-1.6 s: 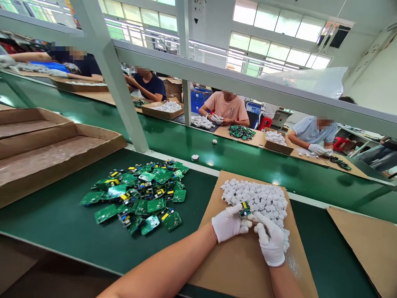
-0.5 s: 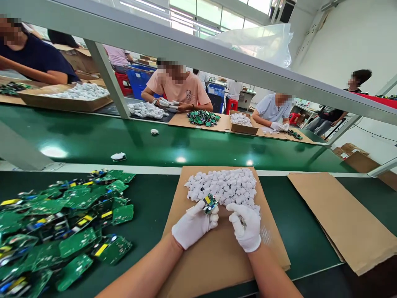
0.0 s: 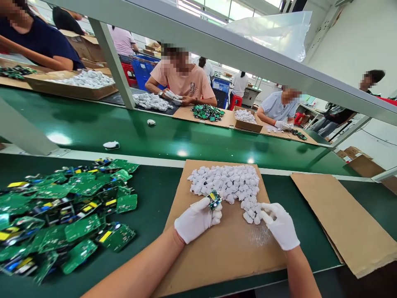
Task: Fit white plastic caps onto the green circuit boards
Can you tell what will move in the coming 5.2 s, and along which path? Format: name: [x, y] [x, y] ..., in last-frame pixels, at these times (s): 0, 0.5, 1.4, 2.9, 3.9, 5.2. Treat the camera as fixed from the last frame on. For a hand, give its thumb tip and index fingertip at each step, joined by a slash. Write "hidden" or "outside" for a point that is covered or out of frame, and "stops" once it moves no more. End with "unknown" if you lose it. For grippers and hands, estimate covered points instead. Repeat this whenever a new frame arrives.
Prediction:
white plastic cap: [262, 213] [264, 215] [230, 197] [222, 199] [223, 202] hidden
left hand: [210, 198]/[218, 199] [210, 198]/[219, 200] [213, 197]/[218, 193] [216, 198]/[219, 195] [221, 205]/[224, 196] [223, 202]/[225, 206]
right hand: [262, 212]/[261, 205] [259, 219]/[263, 212] [234, 198]/[231, 193] [229, 204]/[226, 201] [226, 204]/[228, 200] [221, 209]/[226, 190]

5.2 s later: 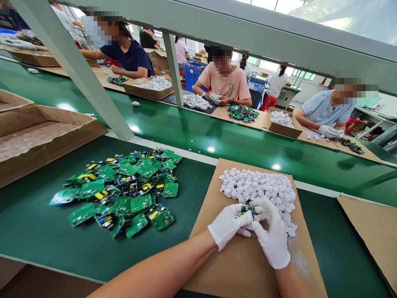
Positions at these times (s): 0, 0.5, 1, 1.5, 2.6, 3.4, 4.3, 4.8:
green circuit board: [247, 211] [249, 210] [245, 210] [255, 215] [254, 212] [255, 210] [259, 214] [253, 210]
left hand: [256, 215]/[256, 218] [252, 211]/[252, 221] [256, 214]/[252, 221] [260, 223]/[259, 227] [253, 217]/[257, 224] [256, 215]/[257, 220] [255, 214]/[255, 221] [258, 215]/[256, 218]
right hand: [251, 220]/[258, 200] [252, 221]/[254, 201] [251, 224]/[249, 204] [251, 216]/[249, 201] [252, 220]/[251, 201] [254, 213]/[250, 199] [248, 218]/[247, 202] [257, 211]/[249, 201]

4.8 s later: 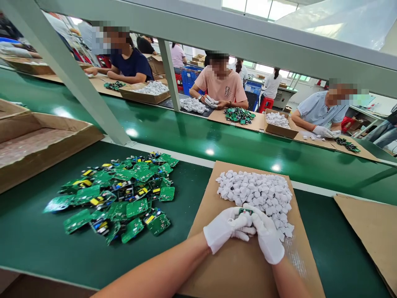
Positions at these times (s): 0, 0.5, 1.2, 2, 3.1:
green circuit board: [246, 212] [228, 163] [179, 151] stops
green circuit board: hidden hidden hidden [199, 184] [253, 223]
left hand: [253, 217]/[251, 220] [233, 167]/[232, 167] unknown
right hand: [253, 213]/[245, 203] [249, 220]/[247, 202] [237, 226]/[235, 209] [239, 223]/[235, 209] [292, 237]/[290, 223]

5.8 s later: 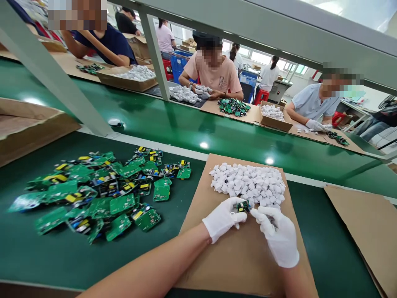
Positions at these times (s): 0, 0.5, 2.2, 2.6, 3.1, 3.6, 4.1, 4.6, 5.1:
green circuit board: [243, 207] [242, 209] [250, 208] [245, 207] [254, 211] [254, 213] [252, 221] [250, 214] [254, 211]
left hand: [250, 218]/[250, 208] [247, 217]/[251, 201] [253, 211]/[253, 219] [255, 212]/[252, 218] [251, 208]/[253, 223] [251, 209]/[252, 220] [250, 214]/[256, 211] [249, 214]/[255, 213] [256, 218]/[259, 213]

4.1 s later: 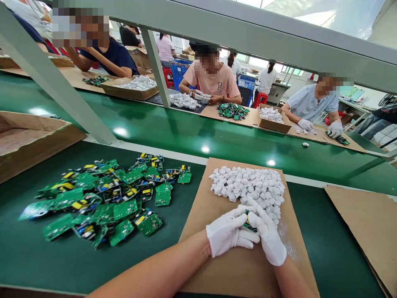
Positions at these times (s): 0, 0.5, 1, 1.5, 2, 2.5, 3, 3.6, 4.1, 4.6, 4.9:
green circuit board: [249, 223] [247, 216] [251, 213] [252, 214] [251, 214] [254, 214] [254, 215] [249, 209] [212, 152] [201, 157] [201, 157]
left hand: [248, 216]/[255, 213] [248, 216]/[254, 215] [255, 220]/[258, 215] [250, 214]/[258, 213] [256, 219]/[258, 221] [256, 223]/[261, 212] [254, 217]/[257, 220] [252, 213]/[255, 204] [213, 147]/[211, 145] [189, 167]/[185, 165] [192, 165]/[185, 160]
right hand: [256, 215]/[249, 197] [251, 215]/[249, 198] [252, 214]/[245, 205] [249, 216]/[245, 203] [251, 216]/[243, 206] [253, 214]/[246, 205] [247, 222]/[245, 205] [260, 218]/[262, 197] [248, 224]/[250, 202] [245, 227]/[244, 206] [260, 224]/[255, 207]

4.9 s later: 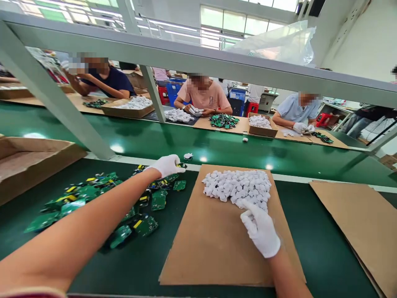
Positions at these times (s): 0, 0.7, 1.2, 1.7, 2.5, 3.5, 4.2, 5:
green circuit board: [181, 166] [241, 222] [241, 223] [241, 222] [233, 205] [233, 203] [234, 205] [233, 207]
white plastic cap: hidden [262, 223] [264, 230] [271, 218] [241, 209] [241, 205] [239, 207] hidden
left hand: [185, 171]/[179, 167] [243, 218]/[247, 218] [241, 217]/[247, 218] [242, 215]/[248, 217] [232, 200]/[236, 201] [234, 203]/[238, 199] [237, 209]/[242, 201] [240, 209]/[240, 213]
right hand: [246, 217]/[241, 202] [261, 230]/[261, 224] [264, 232]/[266, 231] [272, 215]/[267, 210] [247, 206]/[243, 200] [246, 209]/[246, 200] [240, 211]/[237, 207] [234, 216]/[231, 213]

